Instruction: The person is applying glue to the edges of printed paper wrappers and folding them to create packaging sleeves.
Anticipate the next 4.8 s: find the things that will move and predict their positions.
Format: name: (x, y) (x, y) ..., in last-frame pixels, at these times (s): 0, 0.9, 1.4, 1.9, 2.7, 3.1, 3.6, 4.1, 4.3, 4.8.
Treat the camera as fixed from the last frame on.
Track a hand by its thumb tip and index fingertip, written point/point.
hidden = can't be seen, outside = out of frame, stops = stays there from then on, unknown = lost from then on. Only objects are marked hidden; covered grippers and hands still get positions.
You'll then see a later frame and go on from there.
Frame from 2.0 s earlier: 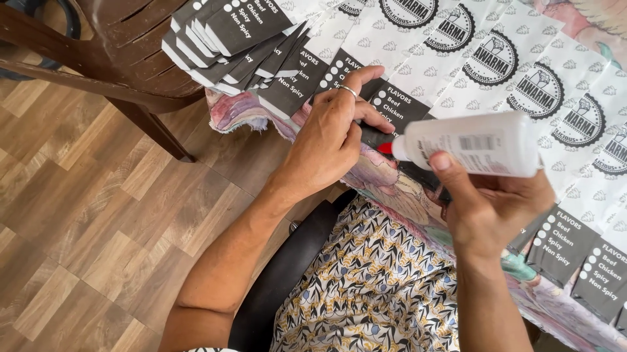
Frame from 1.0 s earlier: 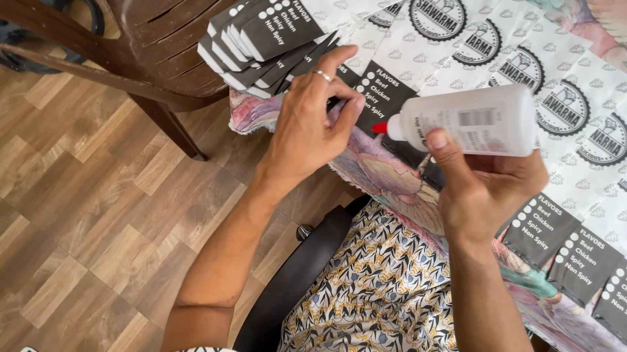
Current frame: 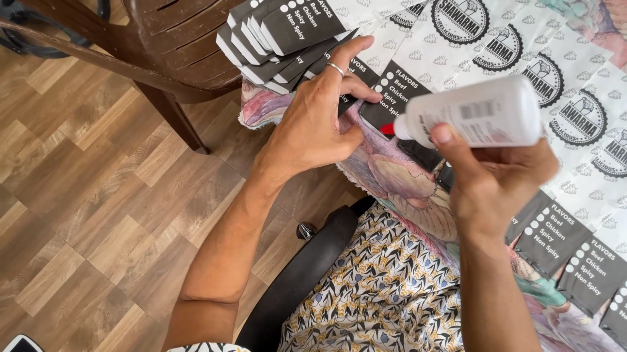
white glue bottle with red tip: (467, 115) (451, 104) (444, 90) outside outside stops
left hand: (354, 124)/(370, 39) (354, 115)/(365, 50) (354, 100)/(369, 46) (449, 133)/(496, 101) outside outside outside outside outside outside
right hand: (440, 125)/(459, 119) (421, 112)/(449, 104) (408, 106)/(439, 85) outside outside outside outside outside outside outside

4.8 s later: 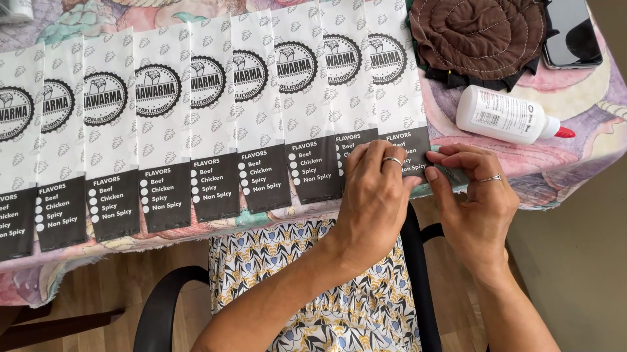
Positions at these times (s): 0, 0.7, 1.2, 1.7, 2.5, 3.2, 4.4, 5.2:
printed shawarma paper wrapper: (349, 94) (349, 94) (352, 97) (356, 100) (356, 102) (356, 101) (361, 91) (361, 91)
left hand: (419, 183)/(407, 153) (399, 196)/(414, 180) (363, 203)/(360, 176) (358, 196)/(354, 194) (348, 199)/(353, 184) (350, 196)/(358, 178) (316, 208)/(307, 199) (320, 190)/(304, 182)
right hand: (435, 165)/(447, 164) (439, 169)/(429, 170) (377, 201)/(379, 185) (393, 191)/(387, 191) (386, 177)/(387, 176) (386, 172)/(385, 173) (338, 200)/(339, 198) (336, 186)/(334, 181)

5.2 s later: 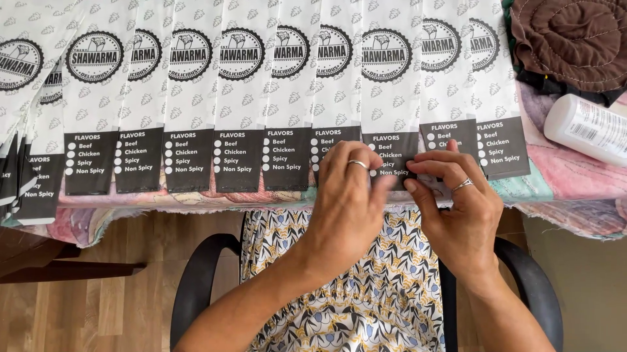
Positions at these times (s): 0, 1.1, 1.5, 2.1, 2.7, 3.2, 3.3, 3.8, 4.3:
printed shawarma paper wrapper: (389, 95) (400, 86) stops
printed shawarma paper wrapper: (335, 90) (333, 89) (335, 95) (335, 99) (328, 101) (328, 95) stops
printed shawarma paper wrapper: (289, 91) (289, 91) (289, 91) (289, 91) (289, 91) (283, 90) (285, 92) (281, 99) (272, 102)
left hand: (393, 177)/(379, 166) (331, 199)/(328, 172) (330, 203)/(326, 195) (327, 187)/(315, 178) (302, 193)/(323, 175) (276, 199)/(265, 172) (279, 199)/(270, 175) (281, 196)/(274, 190) (275, 188)/(268, 182)
right hand: (412, 175)/(413, 169) (363, 194)/(359, 173) (364, 202)/(357, 195) (345, 183)/(350, 164) (350, 182)/(346, 170) (290, 200)/(286, 176) (287, 204)/(283, 180) (298, 194)/(298, 191) (297, 186)/(302, 193)

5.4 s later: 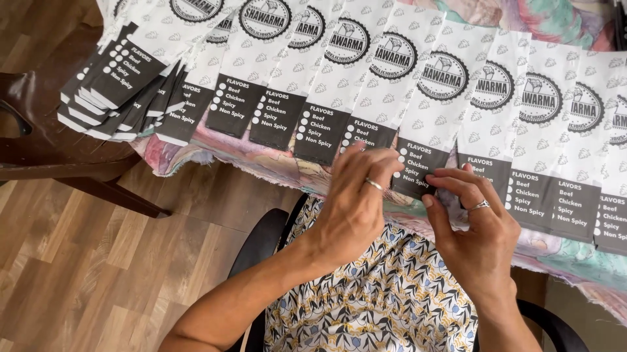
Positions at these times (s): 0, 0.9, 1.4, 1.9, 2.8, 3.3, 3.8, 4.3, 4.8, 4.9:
printed shawarma paper wrapper: (433, 110) (396, 104) stops
printed shawarma paper wrapper: (382, 91) (398, 101) (399, 101) (395, 100) (408, 106) stops
printed shawarma paper wrapper: (336, 75) (336, 75) (336, 75) (336, 75) (349, 85) (345, 87) stops
left hand: (376, 181)/(399, 164) (365, 184)/(358, 188) (367, 179)/(358, 179) (349, 175)/(361, 161) (373, 181)/(352, 142) (322, 172)/(322, 156) (322, 164)/(309, 165) (303, 158)/(312, 145) (303, 152)/(311, 134) (284, 145)/(283, 133)
right hand: (426, 193)/(431, 181) (385, 193)/(389, 188) (390, 183)/(394, 189) (389, 183)/(393, 169) (406, 188)/(405, 170) (337, 183)/(341, 171) (345, 170)/(345, 171) (351, 174)/(347, 156) (348, 172)/(344, 158) (354, 168)/(345, 158)

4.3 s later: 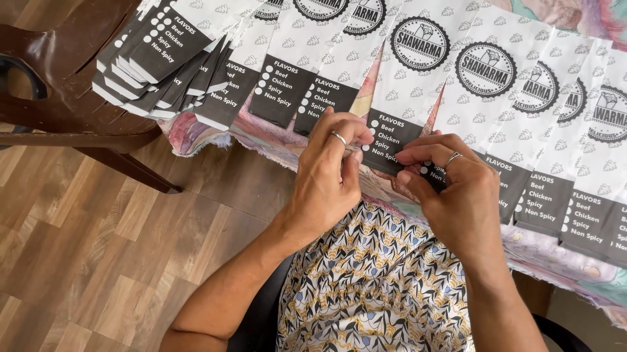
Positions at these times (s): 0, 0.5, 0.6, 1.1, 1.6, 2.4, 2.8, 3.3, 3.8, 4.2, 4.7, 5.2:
printed shawarma paper wrapper: (347, 49) (347, 49) (347, 49) (347, 49) (350, 57) (349, 60) (351, 61) (350, 62) (355, 58) (383, 65) (391, 72) (391, 72)
printed shawarma paper wrapper: (303, 33) (303, 33) (303, 33) (303, 33) (303, 33) (303, 33) (303, 33) (303, 33) (303, 33) (324, 42) (332, 49) (331, 53)
left hand: (351, 153)/(366, 142) (350, 146)/(365, 130) (336, 139)/(337, 125) (307, 151)/(307, 117) (299, 142)/(306, 122) (303, 134)/(301, 141) (330, 139)/(306, 125) (295, 129)/(298, 122) (297, 127)/(310, 110) (352, 130)/(336, 98) (286, 139)/(294, 106) (285, 134)/(286, 136)
right hand: (400, 175)/(399, 156) (399, 174)/(397, 159) (407, 170)/(400, 159) (407, 174)/(385, 153) (328, 158)/(333, 141) (338, 146)/(341, 150) (342, 148)/(348, 141) (336, 149)/(344, 136) (345, 147)/(348, 131) (371, 156)/(370, 133) (312, 146)/(313, 126) (314, 147)/(313, 144)

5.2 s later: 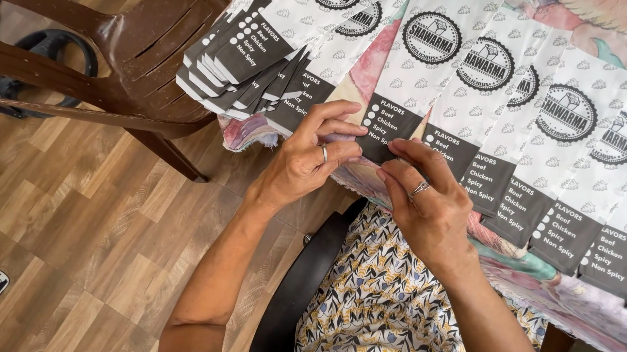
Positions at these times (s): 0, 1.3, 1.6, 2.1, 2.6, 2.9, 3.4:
printed shawarma paper wrapper: (411, 76) (413, 76) (412, 76) (411, 76) (412, 76) (415, 77) (426, 78)
left hand: (354, 151)/(358, 154) (357, 143)/(356, 147) (356, 141)/(357, 146) (360, 139)/(353, 148) (361, 143)/(351, 130) (350, 145)/(360, 120) (360, 141)/(347, 116)
right hand: (384, 168)/(384, 165) (383, 164)/(388, 163) (382, 164)/(388, 162) (392, 157)/(390, 157) (390, 160)/(402, 151) (388, 163)/(400, 142) (400, 163)/(401, 143)

